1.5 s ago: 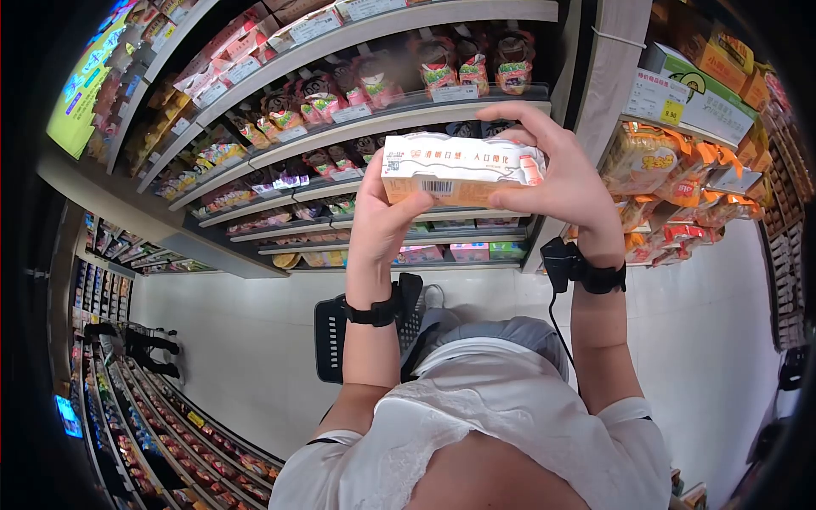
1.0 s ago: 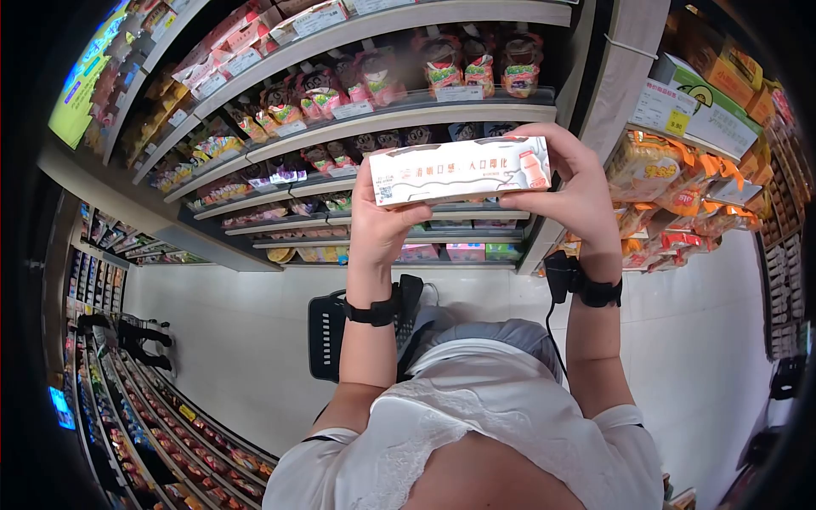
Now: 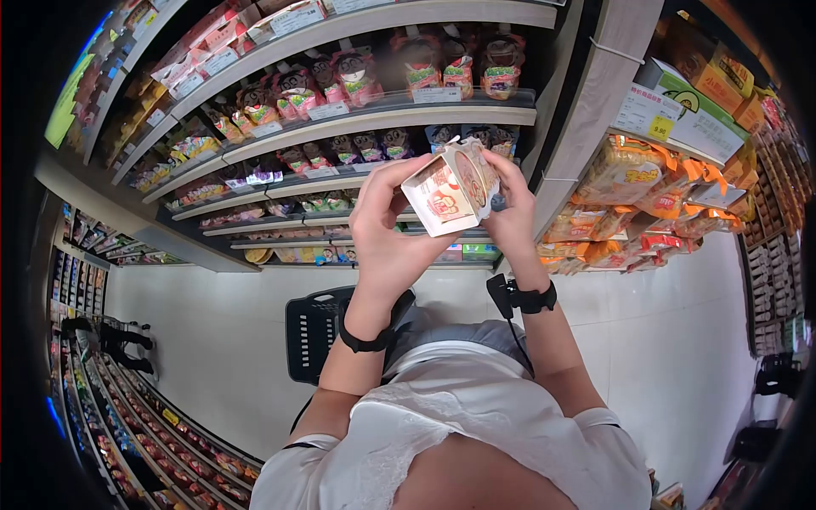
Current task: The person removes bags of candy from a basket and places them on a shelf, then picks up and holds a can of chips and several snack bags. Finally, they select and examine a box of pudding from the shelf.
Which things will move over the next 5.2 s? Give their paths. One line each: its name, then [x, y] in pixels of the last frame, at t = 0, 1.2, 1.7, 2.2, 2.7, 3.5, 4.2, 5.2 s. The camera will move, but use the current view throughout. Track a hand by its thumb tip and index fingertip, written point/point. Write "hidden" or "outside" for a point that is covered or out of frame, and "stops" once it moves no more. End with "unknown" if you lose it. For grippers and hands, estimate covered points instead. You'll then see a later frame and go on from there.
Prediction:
white and peach pudding box: [451, 187] [426, 158] [433, 201] [394, 187] [404, 190] [421, 202] [455, 209] [283, 283]
left hand: [466, 220]/[424, 157] [444, 202]/[374, 159] [441, 232]/[428, 181] [409, 205]/[386, 170] [430, 209]/[405, 173] [434, 227]/[406, 195] [393, 209]/[388, 189] [253, 295]/[249, 270]
right hand: [467, 198]/[483, 154] [490, 182]/[482, 149] [444, 170]/[428, 138] [451, 186]/[436, 163] [451, 192]/[444, 166] [470, 202]/[457, 187] [505, 196]/[484, 198] [313, 267]/[315, 254]

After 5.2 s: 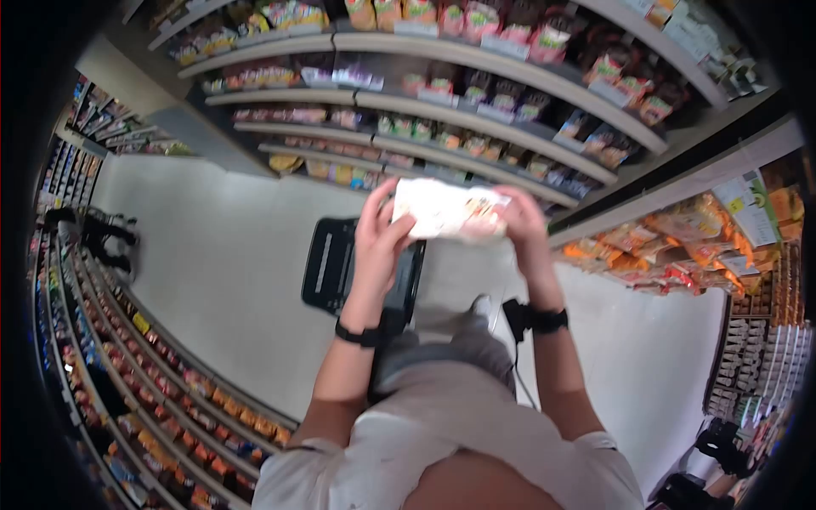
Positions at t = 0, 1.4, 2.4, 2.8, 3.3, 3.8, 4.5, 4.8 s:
black shopping basket: [357, 273] [388, 272] [349, 263] [334, 249] [314, 224] [304, 209] [302, 201] [302, 199]
left hand: [408, 215]/[396, 181] [436, 298]/[433, 300] [411, 275]/[418, 277] [406, 238]/[400, 241] [334, 219]/[333, 219] [309, 224]/[303, 223] [325, 229]/[318, 222] [313, 226]/[307, 223]
right hand: [501, 206]/[495, 191] [380, 286]/[376, 285] [412, 278]/[406, 273] [464, 262]/[458, 257] [518, 118]/[509, 113] outside outside outside

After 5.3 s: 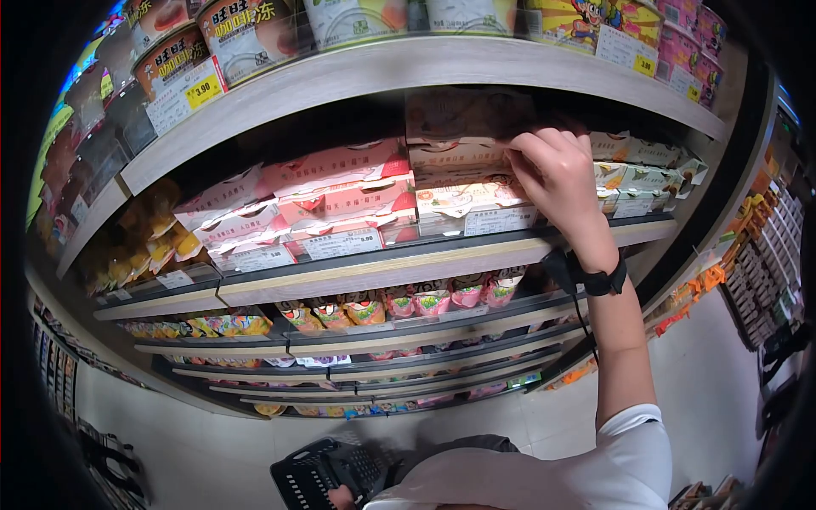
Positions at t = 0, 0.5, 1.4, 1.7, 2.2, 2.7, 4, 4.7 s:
black shopping basket: [325, 474] [325, 475] [328, 474] [327, 475] [345, 465] [344, 466] [350, 480] [359, 479]
white and peach pudding box: [468, 117] [468, 117] [463, 129] [465, 139] [484, 193] [474, 188] [474, 180] [474, 180]
green avocado pudding box: [653, 153] [653, 153] [653, 153] [653, 153] [653, 153] [653, 153] [653, 131] [600, 300]
left hand: [355, 485]/[347, 486] [350, 482]/[344, 485] [337, 466]/[330, 468] [339, 466]/[332, 468] [341, 445]/[336, 445] [335, 443]/[330, 444] [348, 470]/[345, 471] [383, 479]/[381, 485]
right hand: [518, 159]/[515, 150] [518, 159]/[516, 149] [493, 127]/[495, 99] [514, 135]/[513, 118] [534, 206]/[547, 200] [528, 190]/[536, 182] [653, 154]/[664, 139] [599, 316]/[617, 265]

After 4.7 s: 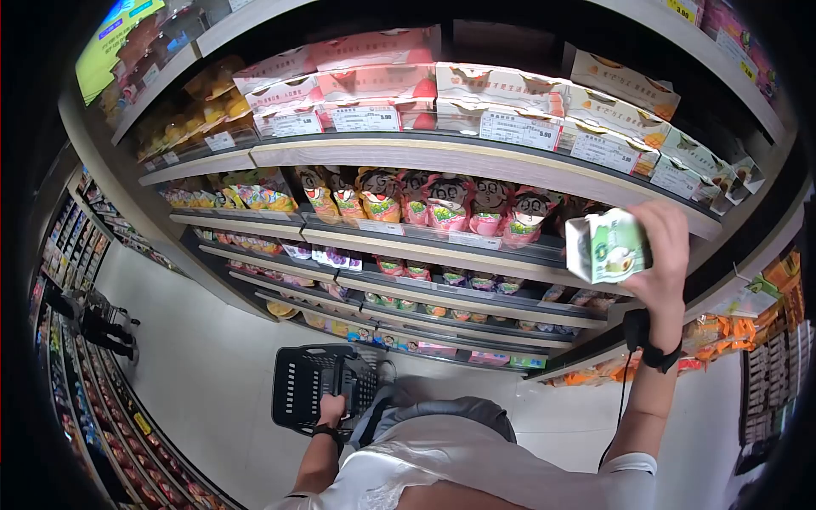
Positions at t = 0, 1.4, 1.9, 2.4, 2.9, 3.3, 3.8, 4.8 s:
green avocado pudding box: [609, 246] [479, 286] [465, 287] [469, 295] [478, 303] [472, 284] [469, 293] [474, 296]
left hand: [347, 397]/[344, 403] [428, 304]/[437, 269] [412, 305]/[426, 275] [425, 329]/[426, 280] [433, 345]/[435, 287] [427, 296]/[448, 282] [417, 294]/[454, 292] [428, 294]/[466, 299]
right hand: [604, 265]/[635, 210] [606, 212]/[630, 180] [604, 209]/[631, 184] unknown

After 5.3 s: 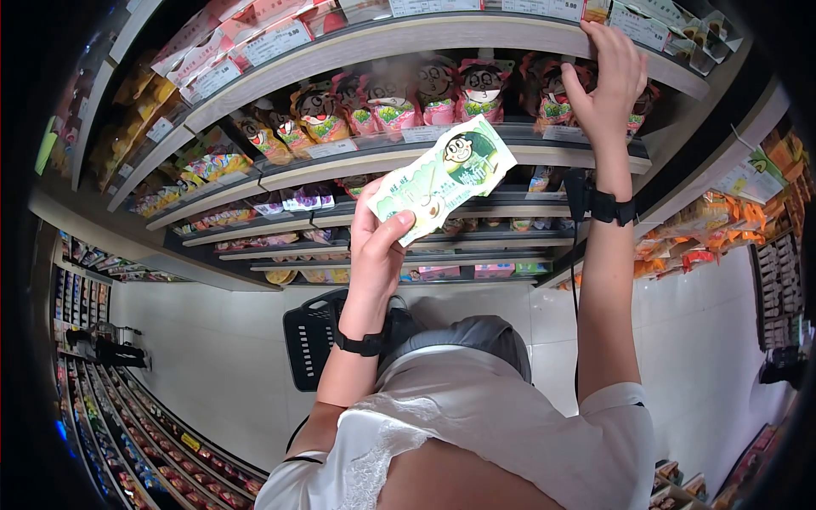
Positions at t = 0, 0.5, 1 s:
green avocado pudding box: [441, 180] [437, 183] [465, 219]
left hand: [403, 210]/[396, 177] [389, 208]/[389, 176] [427, 221]/[438, 186]
right hand: [565, 61]/[580, 23] [565, 73]/[579, 23] [516, 225]/[472, 181]

